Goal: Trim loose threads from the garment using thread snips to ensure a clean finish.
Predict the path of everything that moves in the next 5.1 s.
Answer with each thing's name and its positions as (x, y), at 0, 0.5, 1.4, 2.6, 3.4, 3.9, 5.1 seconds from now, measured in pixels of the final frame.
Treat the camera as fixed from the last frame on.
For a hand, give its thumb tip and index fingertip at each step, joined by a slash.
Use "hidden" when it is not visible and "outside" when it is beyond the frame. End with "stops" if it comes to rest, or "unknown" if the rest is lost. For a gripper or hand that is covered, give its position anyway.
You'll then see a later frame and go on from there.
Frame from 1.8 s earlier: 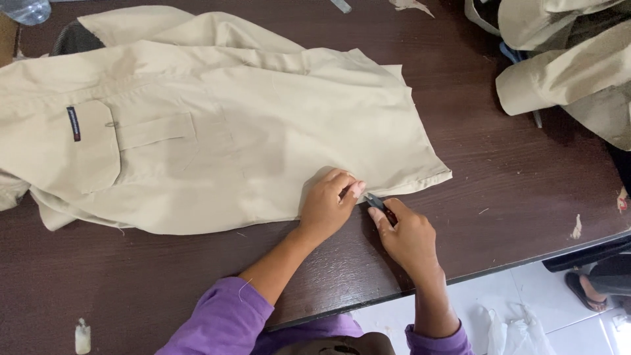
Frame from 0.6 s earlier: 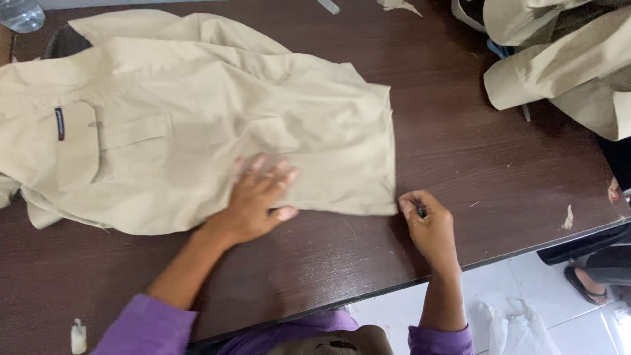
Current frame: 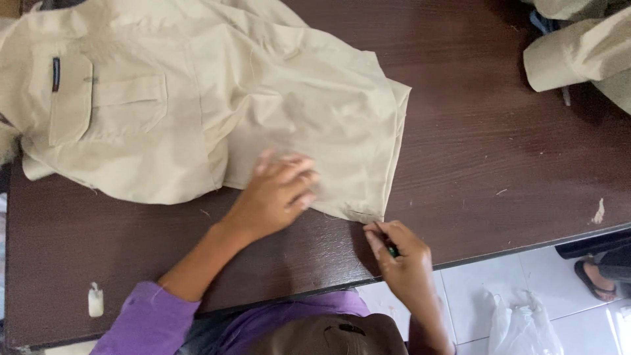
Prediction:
black thread snips: (388, 245) (353, 270) (359, 252) (405, 217) (387, 221) (401, 228) (380, 230)
left hand: (311, 195)/(317, 179) (316, 200)/(329, 194) (331, 208)/(335, 200) (334, 207)/(332, 195) (362, 221)/(358, 196) (358, 220)/(357, 198) (350, 202)/(345, 217)
right hand: (370, 236)/(366, 229) (337, 267)/(354, 264) (344, 250)/(344, 246) (384, 212)/(386, 206) (373, 220)/(381, 210) (378, 223)/(379, 230) (383, 235)/(374, 220)

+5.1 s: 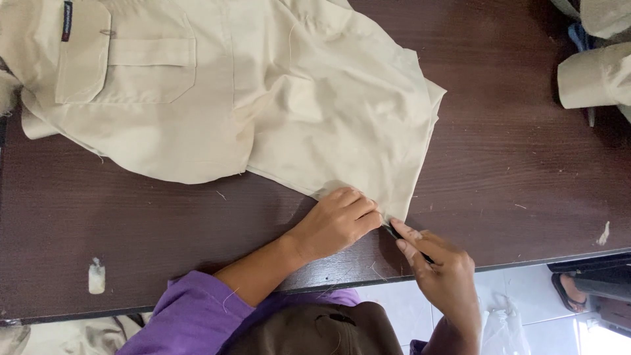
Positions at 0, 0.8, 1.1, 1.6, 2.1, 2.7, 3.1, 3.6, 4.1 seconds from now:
beige button-up shirt: (217, 75) (218, 77) (216, 75) (232, 82) (244, 95) (261, 52) (244, 60) stops
black thread snips: (400, 238) (416, 221) (405, 227) (407, 224) (341, 164) (340, 128) (300, 163) (328, 226) (364, 142)
left hand: (375, 206)/(368, 221) (374, 208)/(367, 222) (363, 205)/(365, 205) (263, 147)/(268, 148) (263, 160)/(270, 143) (256, 143)/(259, 133) (258, 161)/(267, 153) (256, 166)/(263, 156) (269, 174)/(276, 165)
right hand: (402, 244)/(395, 227) (401, 230)/(404, 210) (390, 229)/(394, 236) (408, 227)/(411, 211) (341, 167)/(336, 146) (322, 129)/(324, 129) (292, 172)/(294, 160) (301, 247)/(320, 256) (345, 148)/(343, 150)

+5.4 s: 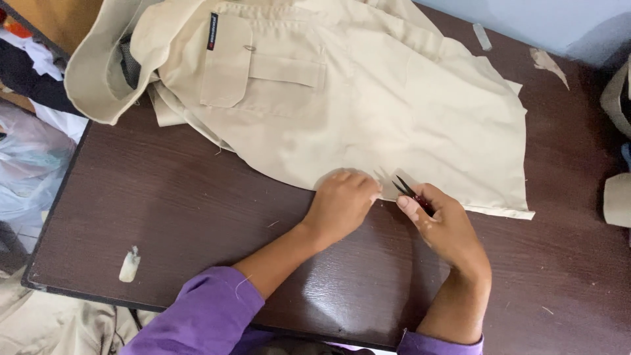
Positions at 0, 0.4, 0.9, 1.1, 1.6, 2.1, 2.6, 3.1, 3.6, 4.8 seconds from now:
beige button-up shirt: (340, 91) (341, 92) (342, 94) (342, 94) (341, 94) (338, 89) (403, 130) (411, 125) (430, 126) (402, 132)
black thread snips: (414, 197) (394, 205) (393, 204) (393, 204) (392, 204) (405, 188) (500, 193) (428, 161) (360, 176) (385, 153)
left hand: (373, 191)/(375, 194) (369, 185)/(369, 185) (368, 188)/(367, 189) (367, 189)/(366, 189) (367, 188)/(366, 189) (374, 217)/(367, 214) (237, 226)/(229, 222) (228, 109)/(174, 68) (243, 79)/(199, 2) (311, 195)/(310, 190)
right hand: (399, 198)/(399, 199) (390, 216)/(395, 209) (387, 212)/(393, 203) (389, 212)/(393, 205) (388, 211)/(389, 205) (394, 197)/(397, 193) (481, 187)/(479, 183) (416, 152)/(413, 146) (349, 172)/(347, 160) (360, 149)/(346, 152)

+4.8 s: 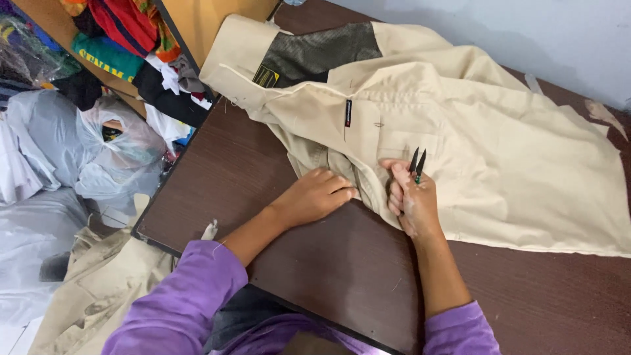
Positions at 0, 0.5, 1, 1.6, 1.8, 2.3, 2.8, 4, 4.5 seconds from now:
beige button-up shirt: (434, 153) (435, 143) (424, 140) (421, 143) (417, 144) (414, 142) (418, 141) (420, 144) (419, 146)
black thread snips: (417, 170) (416, 175) (394, 190) (394, 193) (388, 224) (378, 190) (346, 247) (348, 184) (347, 184)
left hand: (348, 199)/(347, 196) (355, 169)/(358, 189) (336, 175)/(344, 170) (338, 189)/(344, 186) (339, 186)/(344, 177) (341, 187)/(345, 177) (335, 173)/(339, 176) stops
right hand: (395, 163)/(383, 165) (394, 167)/(382, 178) (370, 178)/(362, 188) (373, 194)/(371, 204) (361, 222)/(370, 243) (353, 187)/(353, 188) (329, 248)/(337, 253) (357, 190)/(348, 180) (350, 189)/(345, 180)

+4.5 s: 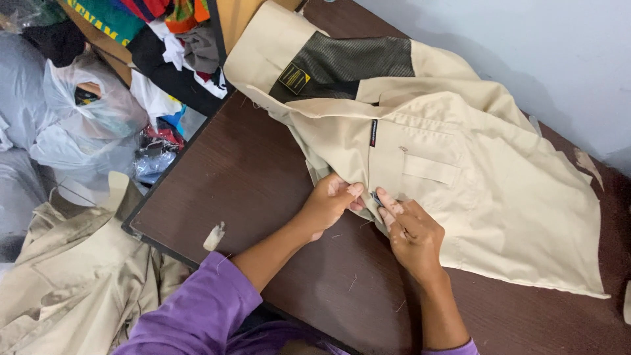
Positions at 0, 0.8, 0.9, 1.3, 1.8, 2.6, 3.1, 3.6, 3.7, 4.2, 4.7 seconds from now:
beige button-up shirt: (453, 172) (450, 171) (451, 170) (442, 170) (440, 168) (447, 170) (455, 169) stops
black thread snips: (380, 201) (401, 223) (381, 219) (374, 271) (391, 223) (434, 210) (410, 224) (425, 203) (423, 203) (409, 202) (403, 199)
left hand: (361, 185)/(363, 186) (362, 185)/(363, 187) (359, 185)/(361, 182) (347, 175)/(352, 171) (345, 175)/(347, 166) (359, 245)/(360, 257) (356, 193)/(359, 185) (395, 177)/(394, 175) (393, 177)/(394, 176) (391, 178)/(400, 178) (393, 179)/(402, 177)
right hand: (382, 207)/(379, 197) (375, 214)/(389, 196) (369, 213)/(379, 201) (356, 271)/(357, 281) (372, 214)/(368, 215) (417, 206)/(402, 221) (389, 213)/(390, 209) (406, 201)/(405, 205) (403, 201)/(403, 205) (415, 208)/(415, 197) (409, 207)/(406, 199)

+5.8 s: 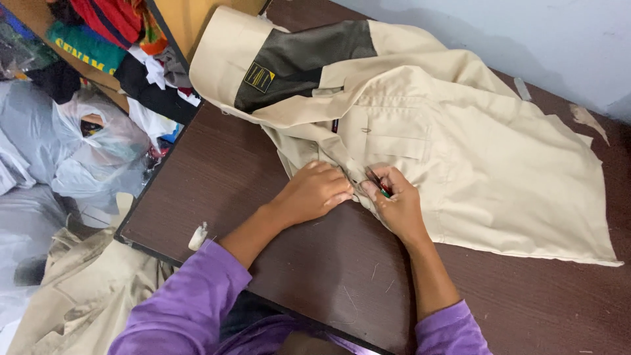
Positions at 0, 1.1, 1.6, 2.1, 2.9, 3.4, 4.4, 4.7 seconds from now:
beige button-up shirt: (421, 148) (429, 141) (431, 142) (429, 146) (425, 141) (427, 143) (442, 158) (470, 156)
black thread snips: (380, 185) (391, 184) (394, 185) (392, 188) (329, 158) (327, 161) (400, 198) (447, 216)
left hand: (350, 199)/(346, 191) (298, 123)/(303, 108) (312, 113)/(312, 112) (322, 158)/(321, 157) (314, 145)/(314, 144) (316, 148)/(315, 147) (257, 139)/(232, 117) (267, 64)/(264, 59)
right hand: (362, 184)/(368, 175) (373, 180)/(375, 177) (374, 180)/(374, 181) (372, 182)/(374, 182) (326, 168)/(334, 163) (330, 171)/(330, 164) (380, 204)/(389, 176) (436, 219)/(436, 197)

